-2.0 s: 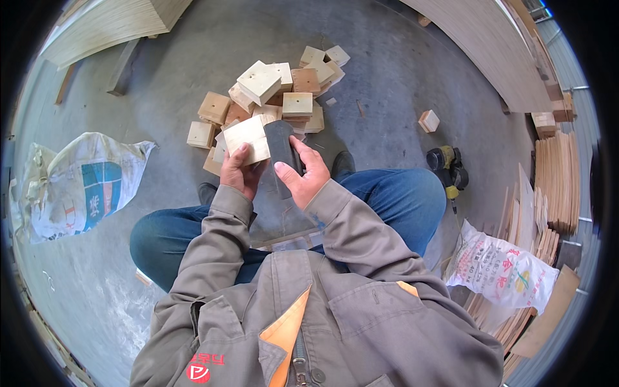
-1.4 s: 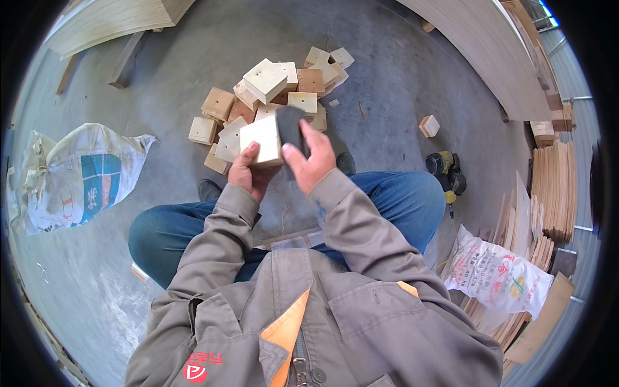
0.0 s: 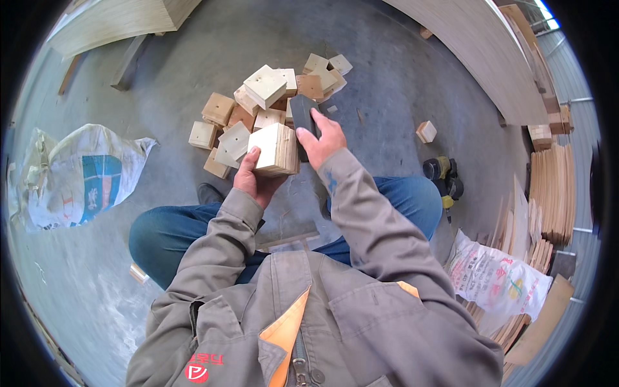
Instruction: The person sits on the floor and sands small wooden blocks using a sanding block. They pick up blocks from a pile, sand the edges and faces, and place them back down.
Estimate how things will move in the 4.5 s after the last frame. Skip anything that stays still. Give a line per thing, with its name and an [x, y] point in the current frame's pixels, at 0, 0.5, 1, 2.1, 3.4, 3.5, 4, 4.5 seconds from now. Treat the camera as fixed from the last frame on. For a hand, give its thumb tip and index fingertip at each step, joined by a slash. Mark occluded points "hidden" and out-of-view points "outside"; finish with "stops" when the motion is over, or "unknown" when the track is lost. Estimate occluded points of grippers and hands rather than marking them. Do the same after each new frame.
dark gray sanding block: [304, 121] [306, 146] [311, 149] [311, 192] stops
left hand: [255, 148]/[268, 143] [242, 142]/[262, 138] [249, 144]/[262, 139] [257, 147]/[264, 132] [255, 146]/[262, 132] stops
right hand: [300, 131]/[316, 110] [302, 160]/[317, 132] [304, 160]/[322, 136] [322, 203]/[311, 138] [327, 201]/[308, 142] [326, 202]/[308, 140] [331, 200]/[302, 144] [329, 203]/[305, 146]

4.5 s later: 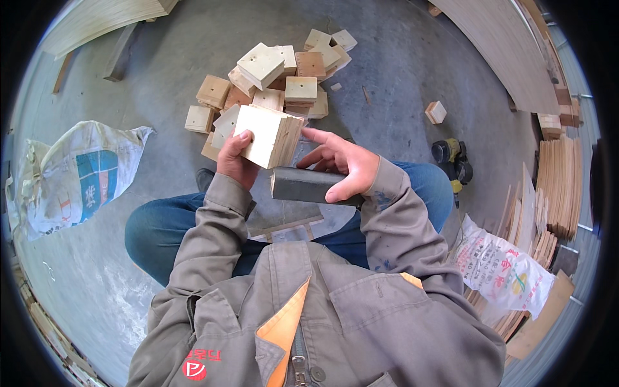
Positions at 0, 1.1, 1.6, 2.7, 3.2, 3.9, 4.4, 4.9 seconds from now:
pale plywood block: [269, 136] [274, 142] [266, 138] [268, 138] [272, 140] [251, 115] [240, 115] [254, 122]
dark gray sanding block: [309, 186] [295, 214] [306, 188] [304, 188] [299, 192] [313, 137] [282, 164] [281, 161]
left hand: [246, 133]/[257, 117] [251, 138]/[264, 116] [244, 134]/[258, 115] [246, 134]/[258, 117] [250, 136]/[260, 119] [222, 123]/[256, 113] [211, 126]/[241, 112] [226, 125]/[246, 115]
right hand: [331, 198]/[305, 131] [313, 226]/[286, 195] [324, 201]/[304, 127] [317, 204]/[304, 133] [315, 208]/[293, 155] [317, 158]/[323, 138] [279, 177]/[297, 157] [273, 169]/[291, 146]

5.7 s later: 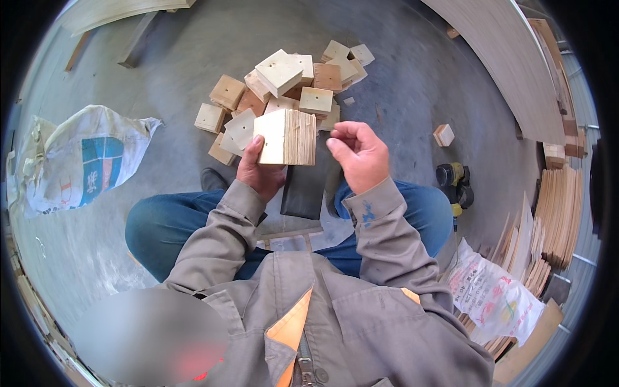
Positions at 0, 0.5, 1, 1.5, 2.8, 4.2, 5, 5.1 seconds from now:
pale plywood block: [284, 137] [295, 149] [297, 153] [276, 132] [272, 135] [265, 129] [274, 143] [284, 147]
dark gray sanding block: [305, 184] [304, 195] [303, 198] [299, 179] [302, 137] [280, 177] [304, 115] [329, 99]
left hand: [259, 136]/[283, 129] [274, 141]/[293, 134] [274, 143]/[293, 136] [247, 133]/[268, 125] [255, 133]/[270, 131] [240, 134]/[262, 124] [251, 137]/[272, 127] [256, 137]/[278, 125]
right hand: [331, 142]/[336, 130] [331, 141]/[332, 129] [330, 147]/[335, 138] [347, 145]/[357, 128] [291, 167]/[314, 124] [283, 200]/[286, 162] [302, 147]/[312, 110] [328, 122]/[341, 95]

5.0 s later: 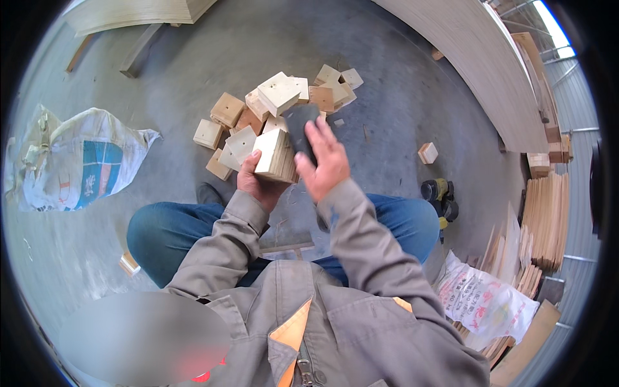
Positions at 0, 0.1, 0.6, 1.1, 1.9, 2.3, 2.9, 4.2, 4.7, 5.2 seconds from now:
pale plywood block: [275, 157] [284, 160] [275, 151] [272, 150] [277, 155] [279, 155] [276, 156] [287, 167] [282, 162] [285, 167]
dark gray sanding block: [304, 132] [325, 119] [363, 147] [352, 162] [321, 159] [320, 159] [319, 161] [328, 168] [334, 173] [339, 155]
left hand: [255, 150]/[273, 142] [260, 150]/[278, 141] [247, 144]/[266, 134] [247, 141]/[263, 133] [256, 144]/[274, 141] [256, 143]/[277, 141] [250, 143]/[276, 144] [268, 149]/[289, 149] [255, 146]/[288, 146] [260, 150]/[296, 153]
right hand: [302, 160]/[312, 128] [324, 139]/[336, 115] [386, 165]/[364, 139] [366, 173]/[348, 150] [316, 168]/[321, 147] [320, 167]/[339, 145] [307, 187]/[335, 144] [327, 187]/[341, 152] [335, 179]/[344, 152] [337, 162]/[350, 135]

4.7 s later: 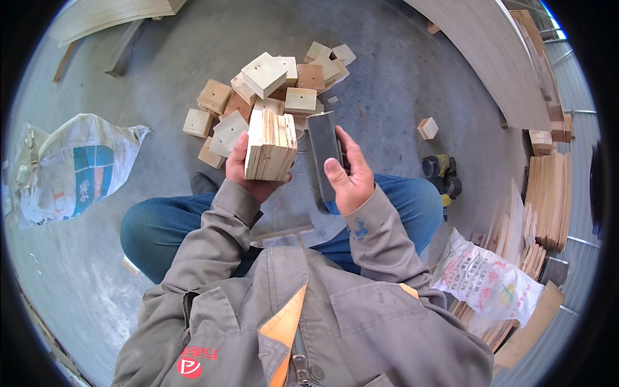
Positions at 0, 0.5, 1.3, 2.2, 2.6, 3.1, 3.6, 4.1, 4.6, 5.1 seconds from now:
pale plywood block: [270, 146] [273, 151] [269, 153] [285, 158] [289, 164] [285, 160] [274, 148] [277, 152] [299, 171] [297, 156]
dark gray sanding block: [325, 154] [328, 134] [309, 144] [313, 124] [321, 139] [316, 143] [321, 161] [325, 139] [338, 138] [327, 148]
left hand: [240, 132]/[276, 129] [245, 135]/[284, 135] [246, 136]/[277, 132] [277, 153]/[285, 138] [279, 154]/[288, 140] [273, 151]/[284, 140] [259, 142]/[271, 133] [271, 146]/[273, 134] [300, 172]/[293, 133] [300, 178]/[276, 121]
right hand: [325, 161]/[335, 131] [325, 142]/[339, 112] [308, 163]/[320, 124] [317, 129]/[324, 112] [321, 142]/[329, 123] [318, 147]/[327, 126] [325, 160]/[332, 139] [328, 139]/[334, 120] [347, 128]/[343, 120] [340, 139]/[324, 133]

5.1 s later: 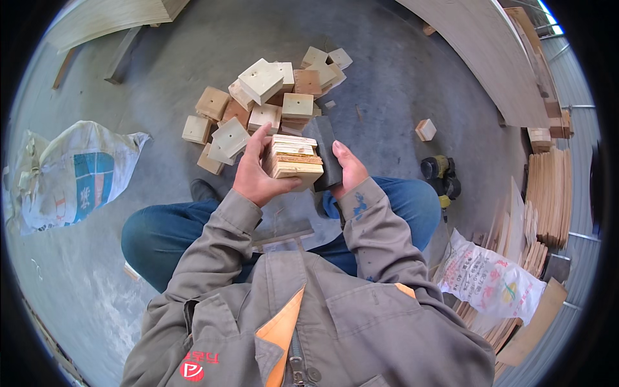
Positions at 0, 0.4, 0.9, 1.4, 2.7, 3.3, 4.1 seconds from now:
pale plywood block: [294, 162] [289, 154] [283, 162] [284, 160] [300, 153] [111, 126] [169, 260]
dark gray sanding block: [324, 153] [326, 150] [304, 146] [310, 146] [335, 155] [348, 136] [374, 154]
left hand: [297, 183]/[272, 127] [296, 178]/[273, 130] [289, 179]/[275, 138] [290, 179]/[278, 137] [294, 163]/[282, 137] [95, 158]/[107, 139] [161, 266]/[166, 265]
right hand: [336, 143]/[321, 138] [341, 139]/[328, 134] [306, 158]/[317, 129] [313, 154]/[323, 129] [343, 138]/[327, 139] [370, 125]/[343, 125] [386, 138]/[366, 141]

